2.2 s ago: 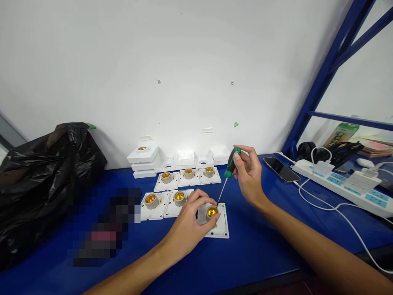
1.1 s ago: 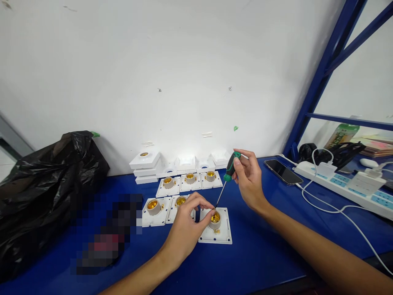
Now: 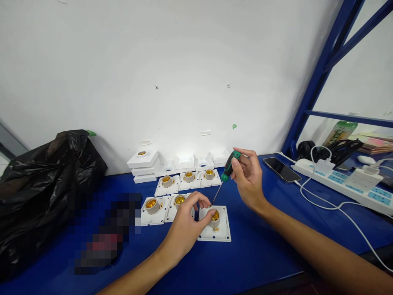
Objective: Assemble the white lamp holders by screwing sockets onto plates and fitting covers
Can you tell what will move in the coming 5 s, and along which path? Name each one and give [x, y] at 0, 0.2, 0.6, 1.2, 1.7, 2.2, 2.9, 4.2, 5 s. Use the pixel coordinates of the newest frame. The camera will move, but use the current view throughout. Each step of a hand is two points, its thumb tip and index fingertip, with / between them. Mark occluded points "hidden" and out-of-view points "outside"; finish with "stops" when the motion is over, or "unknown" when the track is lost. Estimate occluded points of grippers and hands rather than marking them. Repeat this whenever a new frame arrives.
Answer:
green and black screwdriver: [225, 177] [228, 175] [224, 184] [218, 192] [215, 195] [215, 195] [213, 196] [218, 191] [217, 191]
left hand: [213, 209]/[210, 208] [221, 226]/[214, 207] [223, 229]/[212, 219] stops
right hand: [232, 161]/[233, 152] [235, 158]/[236, 150] [226, 168]/[227, 159] [216, 185]/[215, 171] [211, 197]/[210, 177] [212, 200]/[208, 180] [210, 201]/[203, 179] [211, 191]/[212, 173] [212, 190]/[210, 173]

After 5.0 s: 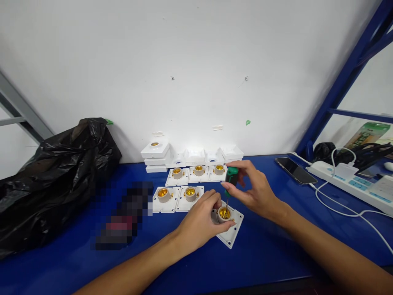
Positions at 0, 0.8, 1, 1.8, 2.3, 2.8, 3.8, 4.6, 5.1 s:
left hand: [233, 222]/[219, 213] [232, 218]/[219, 212] [232, 219]/[219, 212] [230, 224]/[227, 210] stops
right hand: [225, 183]/[225, 167] [227, 185]/[217, 166] [225, 185]/[218, 167] [223, 189]/[219, 171] [227, 185]/[219, 166] [229, 181]/[225, 159] [230, 179]/[217, 171] [227, 179]/[222, 165] [227, 181]/[220, 170]

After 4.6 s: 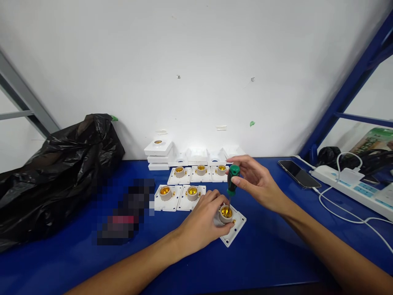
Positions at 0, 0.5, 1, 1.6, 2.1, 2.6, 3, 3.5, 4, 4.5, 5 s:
right hand: [231, 179]/[226, 164] [232, 181]/[225, 169] [233, 185]/[231, 171] [234, 181]/[226, 169] [229, 186]/[230, 169] [226, 187]/[235, 169] [227, 187]/[227, 169] [230, 190]/[226, 171] [234, 184]/[229, 172] [231, 188]/[227, 173] [239, 187]/[227, 174]

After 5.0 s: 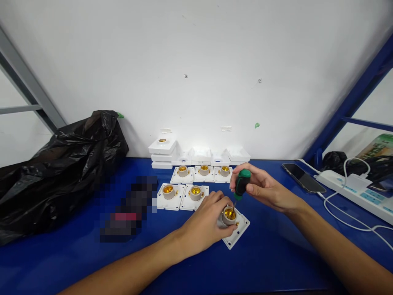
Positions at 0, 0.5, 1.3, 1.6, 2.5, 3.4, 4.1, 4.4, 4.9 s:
left hand: [234, 228]/[234, 213] [235, 229]/[234, 214] [235, 228]/[234, 214] [235, 229]/[234, 213] [234, 228]/[233, 215] [234, 228]/[233, 214] [237, 228]/[234, 211] [239, 226]/[233, 213] [239, 231]/[241, 202]
right hand: [245, 188]/[233, 175] [240, 192]/[231, 168] [242, 186]/[230, 171] [242, 188]/[229, 174] [241, 195]/[235, 176] [237, 192]/[231, 173] [240, 186]/[241, 174] [236, 190]/[240, 176] [238, 179]/[241, 167]

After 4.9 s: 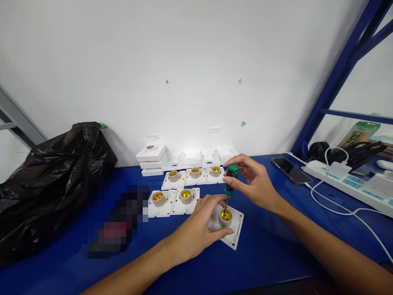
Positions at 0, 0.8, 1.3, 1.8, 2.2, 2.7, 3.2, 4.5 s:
left hand: [230, 231]/[230, 202] [227, 222]/[228, 208] stops
right hand: [223, 180]/[225, 169] [223, 182]/[216, 170] [225, 180]/[218, 167] [227, 181]/[217, 173] [220, 190]/[217, 174] [217, 185]/[224, 172] [220, 189]/[216, 171] [222, 182]/[212, 170]

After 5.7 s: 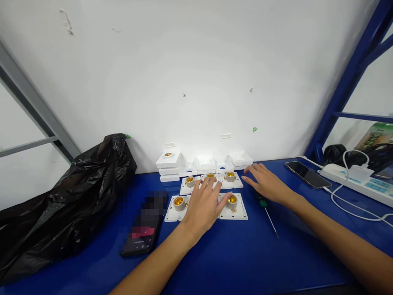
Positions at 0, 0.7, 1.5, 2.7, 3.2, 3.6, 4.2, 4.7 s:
white plate with brass lamp socket: [231, 179] [231, 179] [231, 179] [231, 179] [231, 181] [234, 182] [230, 180] [225, 195]
left hand: [229, 193]/[223, 186] [224, 192]/[222, 188] [223, 192]/[218, 184] [233, 209]/[232, 199] [228, 201]/[231, 202] [233, 202]/[232, 214] [242, 212]/[239, 198] [240, 201]/[228, 185]
right hand: [242, 177]/[243, 176] [231, 184]/[226, 176] [228, 180]/[224, 174] [230, 183]/[228, 181] [232, 185]/[228, 180] [236, 179]/[231, 179] [234, 176]/[236, 174] [233, 180]/[231, 173]

